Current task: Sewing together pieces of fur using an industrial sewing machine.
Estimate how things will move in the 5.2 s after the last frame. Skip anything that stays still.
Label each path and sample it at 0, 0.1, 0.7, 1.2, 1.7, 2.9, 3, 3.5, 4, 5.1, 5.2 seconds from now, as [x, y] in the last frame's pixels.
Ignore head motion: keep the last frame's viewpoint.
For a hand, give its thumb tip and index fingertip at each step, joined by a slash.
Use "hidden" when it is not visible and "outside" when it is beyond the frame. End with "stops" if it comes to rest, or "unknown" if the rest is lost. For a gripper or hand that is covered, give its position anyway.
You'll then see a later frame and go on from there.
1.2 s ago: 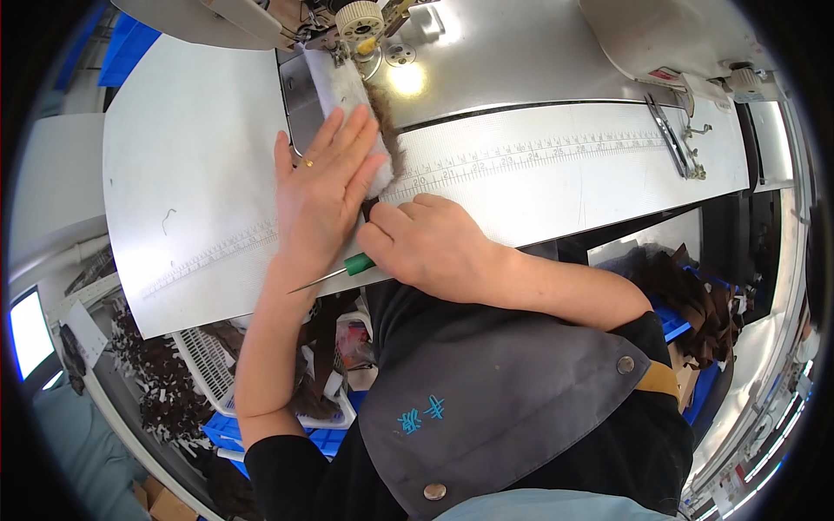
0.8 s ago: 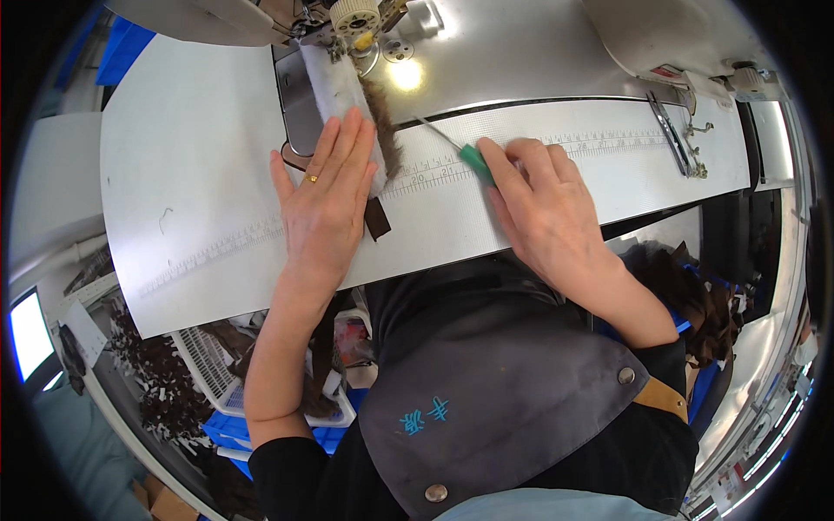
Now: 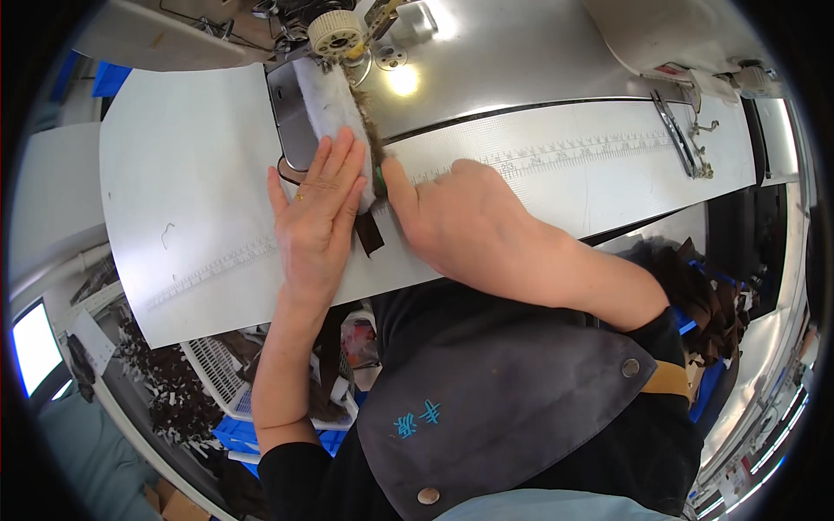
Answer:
green-handled awl: [379, 176] [387, 199] [388, 129] [379, 162] [403, 206] [433, 221] [420, 186] [406, 225] [447, 182] [443, 169] [444, 167]
right hand: [422, 212]/[393, 163] [442, 236]/[406, 190] [416, 176]/[404, 125] [421, 214]/[396, 162] [444, 245]/[417, 194] [467, 263]/[447, 214] [450, 235]/[433, 185] [464, 256]/[430, 220] [509, 195]/[481, 167] [505, 175]/[471, 150] [504, 171]/[469, 146]

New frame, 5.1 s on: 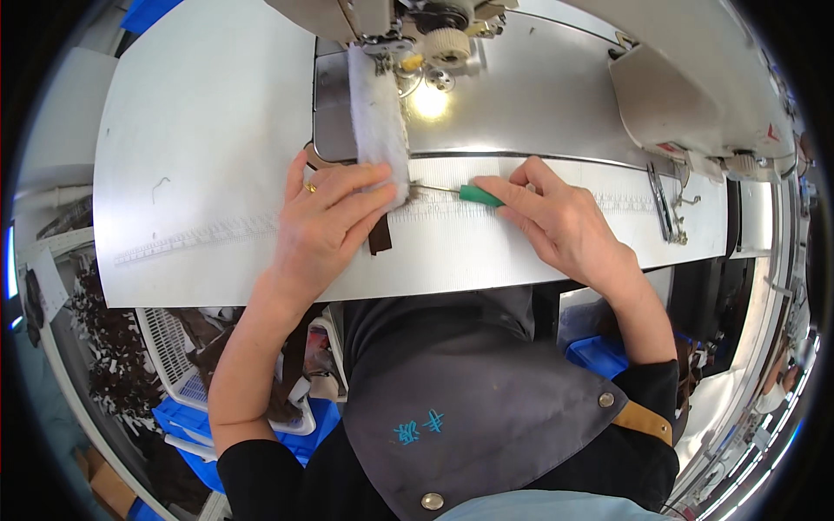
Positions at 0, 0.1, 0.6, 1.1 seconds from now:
green-handled awl: [464, 193] [465, 192] [452, 129] [510, 108]
white-backed brown fur piece with ribbon tab: [379, 128] [380, 129] [372, 89] [375, 83]
left hand: [375, 204]/[385, 192] [375, 204]/[387, 192] [370, 141]/[379, 129] [365, 87]/[367, 78]
right hand: [512, 210]/[489, 182] [512, 207]/[488, 178] [500, 145]/[475, 118] [535, 137]/[527, 109]

